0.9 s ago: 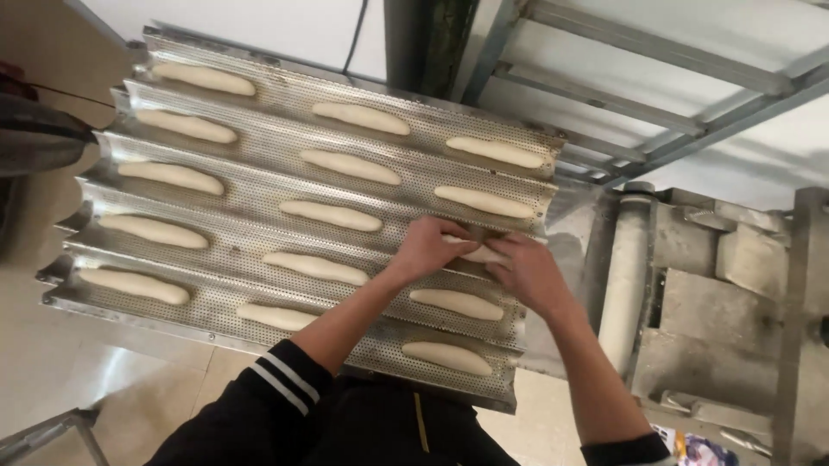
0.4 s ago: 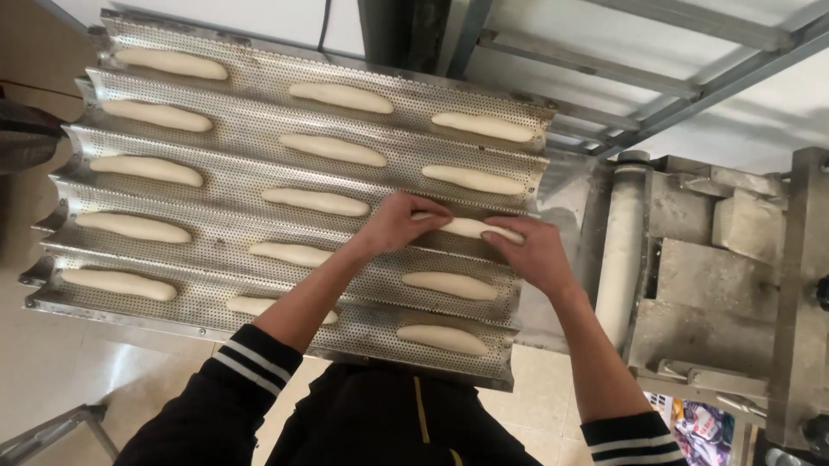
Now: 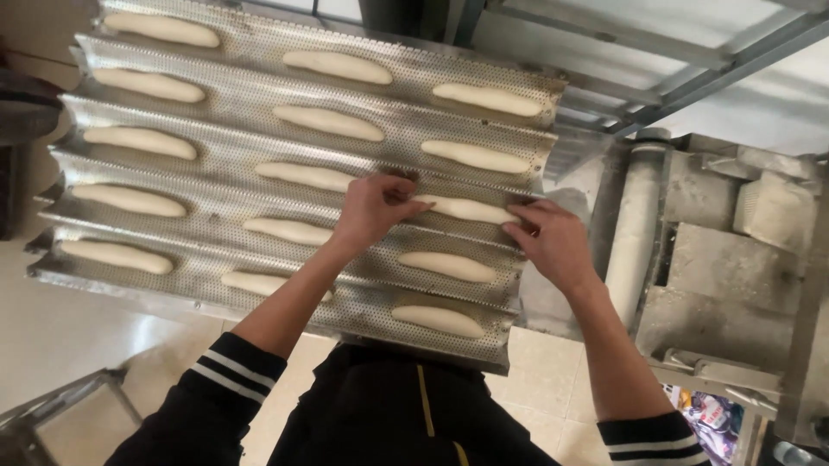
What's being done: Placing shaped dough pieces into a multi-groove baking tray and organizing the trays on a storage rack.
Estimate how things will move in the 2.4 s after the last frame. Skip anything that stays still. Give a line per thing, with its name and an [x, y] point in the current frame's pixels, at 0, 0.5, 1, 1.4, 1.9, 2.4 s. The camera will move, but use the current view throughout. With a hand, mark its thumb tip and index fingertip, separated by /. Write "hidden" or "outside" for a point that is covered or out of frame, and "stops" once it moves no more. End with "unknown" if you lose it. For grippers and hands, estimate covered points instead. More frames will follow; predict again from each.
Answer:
elongated pale dough piece: [447, 265] [430, 265] [458, 265] [453, 268] [445, 274] [445, 274]
elongated pale dough piece: [438, 320] [438, 320] [438, 320] [438, 320] [411, 317] [448, 323]
left hand: [425, 205]/[413, 188] [432, 243]/[436, 253] [456, 275]/[459, 256] [426, 264]/[415, 248] [401, 297]/[397, 292] [443, 342]/[439, 318]
right hand: [505, 223]/[507, 208] [424, 276]/[425, 256] [474, 282]/[478, 251] [496, 278]/[501, 265] [407, 328]/[408, 312] [453, 339]/[455, 309]

